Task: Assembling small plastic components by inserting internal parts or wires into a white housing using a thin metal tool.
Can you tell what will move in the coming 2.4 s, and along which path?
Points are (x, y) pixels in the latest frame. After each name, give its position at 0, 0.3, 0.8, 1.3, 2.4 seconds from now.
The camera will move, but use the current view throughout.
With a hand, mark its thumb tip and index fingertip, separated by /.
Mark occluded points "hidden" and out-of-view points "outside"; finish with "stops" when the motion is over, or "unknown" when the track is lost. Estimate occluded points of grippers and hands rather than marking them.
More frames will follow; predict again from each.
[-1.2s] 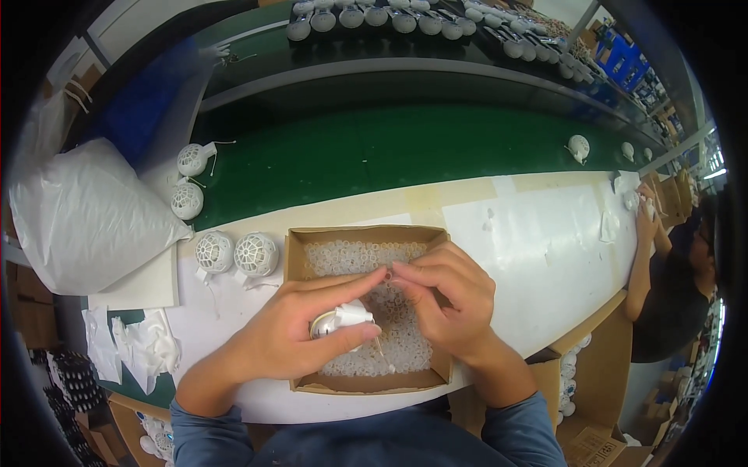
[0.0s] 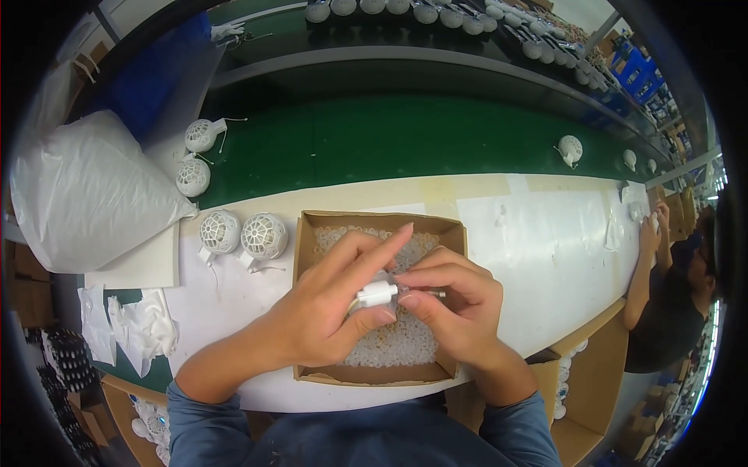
white round plastic housing with blue center and wires: (369, 298) (374, 304) (366, 337) (366, 309) (336, 285)
thin metal tool: (423, 292) (407, 293) hidden hidden (409, 256)
left hand: (398, 321)/(402, 229) (402, 333)/(402, 231) (388, 290)/(414, 272) (385, 288)/(396, 235) (362, 294)/(369, 241)
right hand: (398, 298)/(397, 278) (399, 303)/(394, 284) (403, 302)/(404, 289) (400, 288)/(403, 267) (402, 271)/(403, 267)

